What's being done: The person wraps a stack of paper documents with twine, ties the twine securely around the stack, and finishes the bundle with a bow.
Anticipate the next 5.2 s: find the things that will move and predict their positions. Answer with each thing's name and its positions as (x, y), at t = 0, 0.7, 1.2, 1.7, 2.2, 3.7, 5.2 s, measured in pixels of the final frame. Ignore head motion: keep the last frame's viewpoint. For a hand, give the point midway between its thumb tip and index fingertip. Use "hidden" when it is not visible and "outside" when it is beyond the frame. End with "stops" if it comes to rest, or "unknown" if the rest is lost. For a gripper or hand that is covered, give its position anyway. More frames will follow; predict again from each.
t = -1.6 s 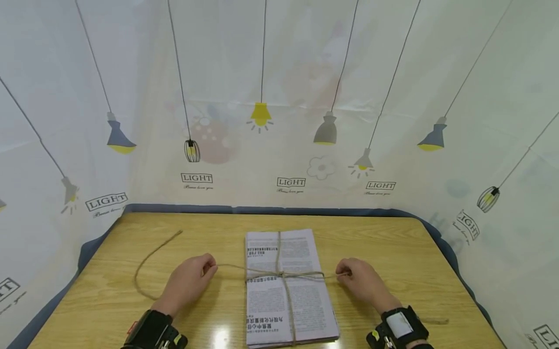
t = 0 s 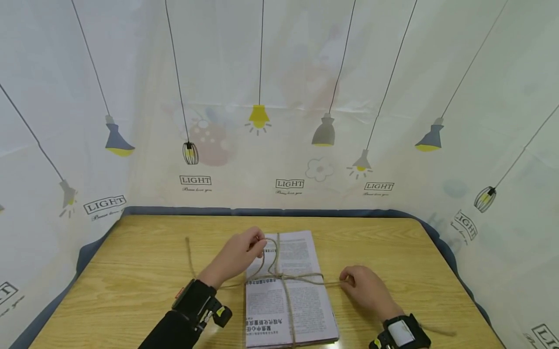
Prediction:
left hand: (267, 240) (282, 238) (280, 239) (280, 239) (280, 239) (278, 238) (284, 242)
right hand: (337, 277) (336, 279) (333, 269) (331, 263) (336, 248) (282, 252) (291, 239)

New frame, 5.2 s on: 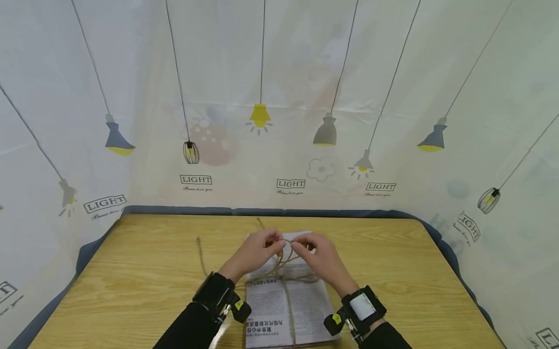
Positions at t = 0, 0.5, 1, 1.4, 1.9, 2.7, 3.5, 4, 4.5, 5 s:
left hand: (285, 242) (278, 238) (271, 252) (269, 257) (252, 261) (263, 321) (301, 312) (290, 273) (285, 255) (277, 251)
right hand: (292, 240) (294, 244) (296, 245) (297, 246) (301, 244) (300, 242) (295, 242) (294, 242) (288, 251) (275, 276)

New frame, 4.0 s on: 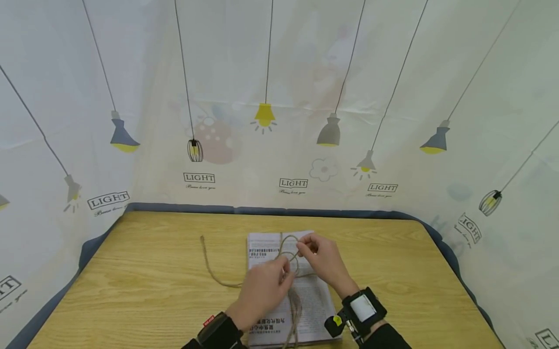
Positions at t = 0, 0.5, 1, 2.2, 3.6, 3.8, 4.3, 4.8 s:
brown jute twine: (291, 270) (288, 273) (279, 275) stops
left hand: (293, 272) (288, 254) (280, 249) (267, 245) (265, 250) stops
right hand: (297, 241) (291, 250) (278, 274) (308, 286) (299, 258) (294, 259) (286, 262) (285, 261)

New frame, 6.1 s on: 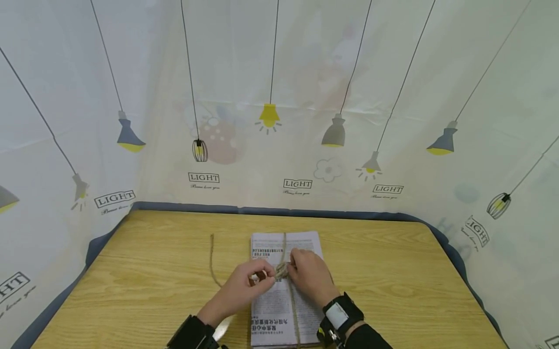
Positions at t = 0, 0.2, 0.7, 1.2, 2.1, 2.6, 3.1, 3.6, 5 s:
left hand: (277, 274) (281, 287) (287, 293) (272, 256) (285, 262) (284, 260) (283, 261) (281, 260) (246, 259)
right hand: (292, 261) (292, 261) (291, 261) (289, 262) (288, 262) (295, 259) (309, 258) (306, 263) (329, 256)

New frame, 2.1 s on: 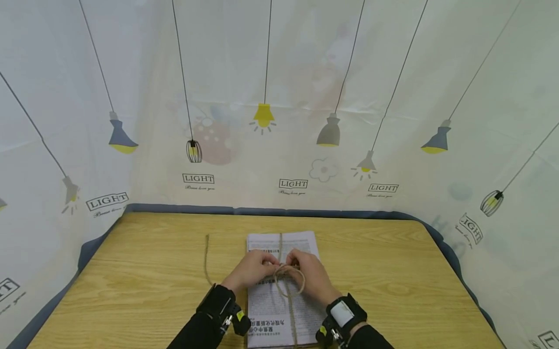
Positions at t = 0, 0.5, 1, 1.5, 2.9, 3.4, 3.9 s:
left hand: (281, 263) (280, 260) (279, 261) (277, 261) (242, 260) (236, 258) (234, 260)
right hand: (284, 263) (291, 260) (305, 259) (303, 263) (325, 256) (328, 265) (335, 261)

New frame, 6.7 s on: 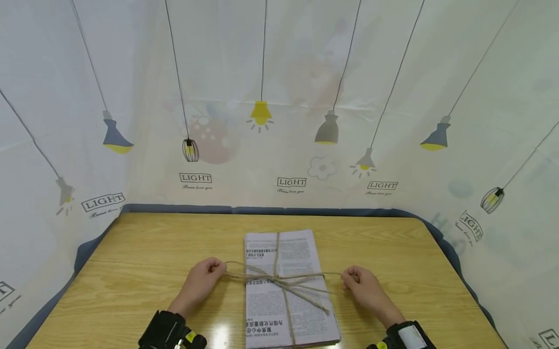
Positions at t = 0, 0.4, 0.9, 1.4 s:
left hand: (230, 262) (228, 257) (230, 256) (232, 245)

